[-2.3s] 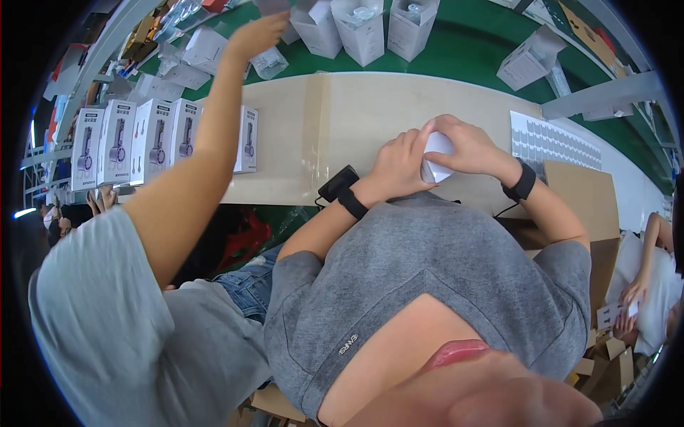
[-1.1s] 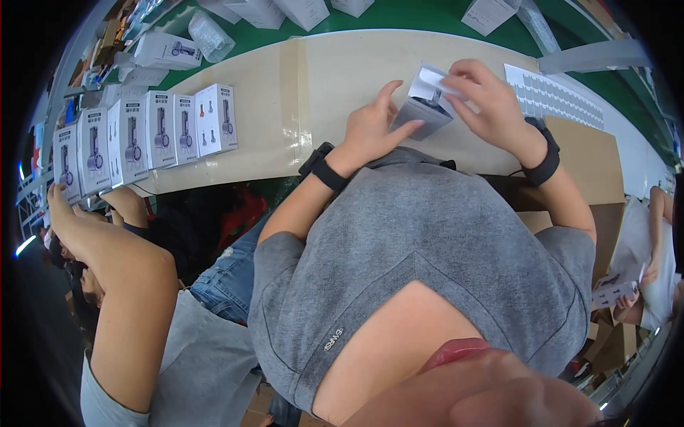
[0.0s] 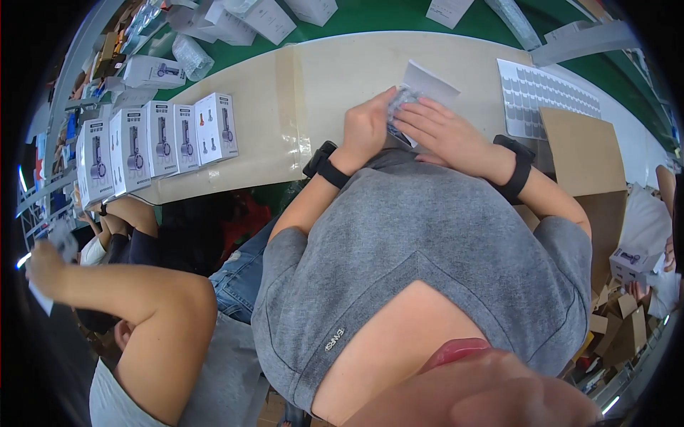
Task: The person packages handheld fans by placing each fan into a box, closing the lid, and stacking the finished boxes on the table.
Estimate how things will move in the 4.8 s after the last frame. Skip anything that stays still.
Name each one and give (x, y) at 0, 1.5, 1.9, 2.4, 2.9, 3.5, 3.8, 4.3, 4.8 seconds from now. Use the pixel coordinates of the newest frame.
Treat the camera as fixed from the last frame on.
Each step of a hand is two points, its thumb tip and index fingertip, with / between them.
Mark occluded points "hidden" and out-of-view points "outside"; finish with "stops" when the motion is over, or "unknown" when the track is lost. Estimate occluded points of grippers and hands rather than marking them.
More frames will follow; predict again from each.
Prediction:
white fan box: (411, 112) (430, 104) (382, 116) (386, 90) (507, 57) (314, 52) stops
white fan box: (216, 128) (216, 128) (216, 128) (216, 128) (216, 128) (224, 124) (314, 129) (371, 124) (350, 123)
blue fan in bubble wrap: (402, 105) (422, 114) (375, 119) (378, 101) (504, 26) (442, 9) stops
left hand: (390, 106)/(387, 98) (402, 112)/(404, 102) (385, 142)/(374, 93) (384, 115)/(373, 87) (292, 88)/(248, 82) (246, 139)/(219, 141) (298, 145)/(289, 125) (380, 152)/(348, 77) (382, 142)/(401, 102)
right hand: (426, 147)/(418, 128) (438, 138)/(438, 136) (433, 167)/(440, 154) (417, 130)/(432, 56) (460, 38)/(483, 25) (431, 88)/(433, 74) (389, 121)/(386, 84) (404, 137)/(380, 100) (410, 117)/(390, 85)

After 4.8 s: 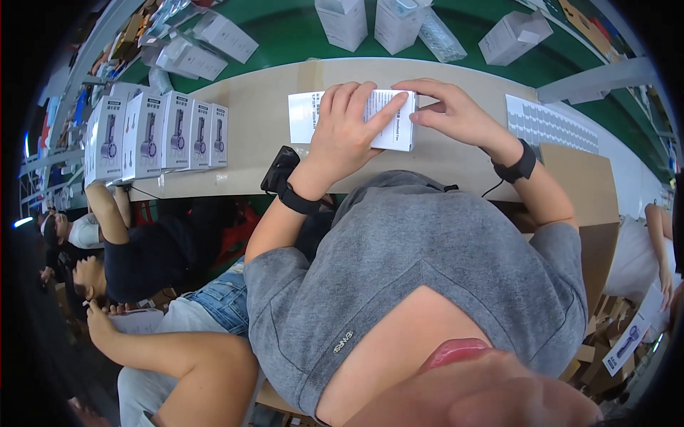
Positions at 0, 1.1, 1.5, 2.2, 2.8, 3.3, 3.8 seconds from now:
white fan box: (358, 118) (408, 120) (413, 119) (405, 120) (401, 122) (423, 115) (409, 121)
blue fan in bubble wrap: hidden hidden hidden (397, 111) (394, 116) (422, 104) (462, 104)
left hand: (390, 140)/(408, 95) (409, 153)/(386, 94) (408, 123)/(396, 98) (404, 129)/(400, 125) (400, 151)/(389, 142) (428, 143)/(410, 105) (432, 146)/(425, 94)
right hand: (418, 114)/(399, 83) (446, 114)/(450, 72) (444, 85)/(448, 53) (434, 158)/(426, 146) (409, 121)/(388, 104) (432, 107)/(428, 98) (481, 120)/(496, 108)

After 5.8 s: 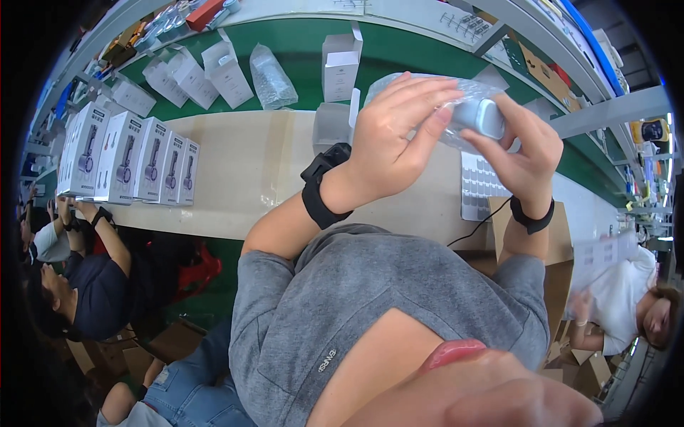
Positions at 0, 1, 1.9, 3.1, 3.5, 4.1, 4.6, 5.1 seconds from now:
white fan box: (333, 126) (351, 144) (341, 72) (341, 72) (341, 72) (330, 63) (324, 74) (324, 74)
white fan box: (151, 160) (151, 160) (151, 160) (214, 162) (354, 186) (313, 160) (343, 120) (418, 200)
blue fan in bubble wrap: (444, 109) (414, 57) (359, 108) stops
left hand: (457, 128)/(463, 95) (359, 177)/(333, 116) (362, 119)/(314, 100) (246, 174)/(177, 150) (360, 212)/(316, 145) (331, 197)/(301, 162) (366, 154)/(301, 120) (400, 205)/(402, 158)
right hand: (465, 136)/(489, 102) (415, 69)/(427, 64) (392, 164)/(391, 160) (368, 181)/(369, 139) (363, 210)/(353, 142) (353, 100)/(343, 88) (347, 168)/(377, 105) (431, 195)/(425, 145)

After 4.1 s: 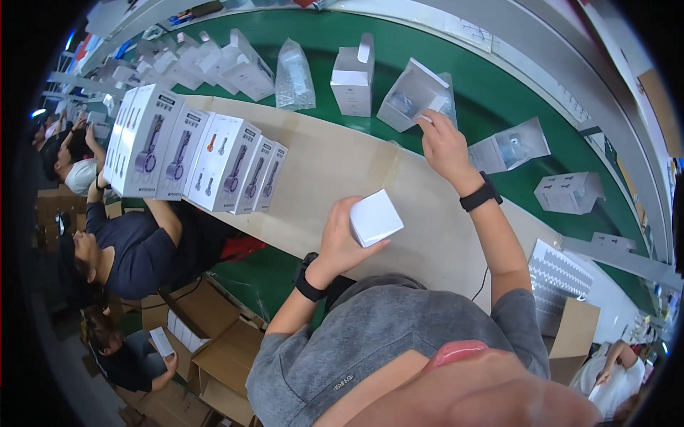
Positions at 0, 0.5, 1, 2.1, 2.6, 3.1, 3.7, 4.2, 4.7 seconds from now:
white fan box: (410, 98) (402, 146) stops
white fan box: (374, 219) (414, 214) (466, 302) (473, 291) (490, 273) (485, 276) (493, 258) (499, 256) (506, 304)
blue fan in bubble wrap: hidden hidden hidden hidden (467, 240) (470, 245) (476, 232) (470, 232) (454, 255)
left hand: (386, 240)/(362, 200) (431, 226)/(369, 163) (451, 270)/(467, 232) (444, 284)/(465, 243) (467, 246)/(457, 229) (456, 229)/(448, 229) (461, 236)/(475, 229) (461, 232)/(470, 222) (447, 266)/(464, 242)
right hand: (429, 134)/(420, 119) (408, 222)/(455, 169) (483, 271)/(494, 219) (509, 294)/(506, 257) (512, 223)/(511, 208) (483, 274)/(484, 265) (482, 262)/(486, 248) (479, 254)/(488, 250) (468, 306)/(490, 287)

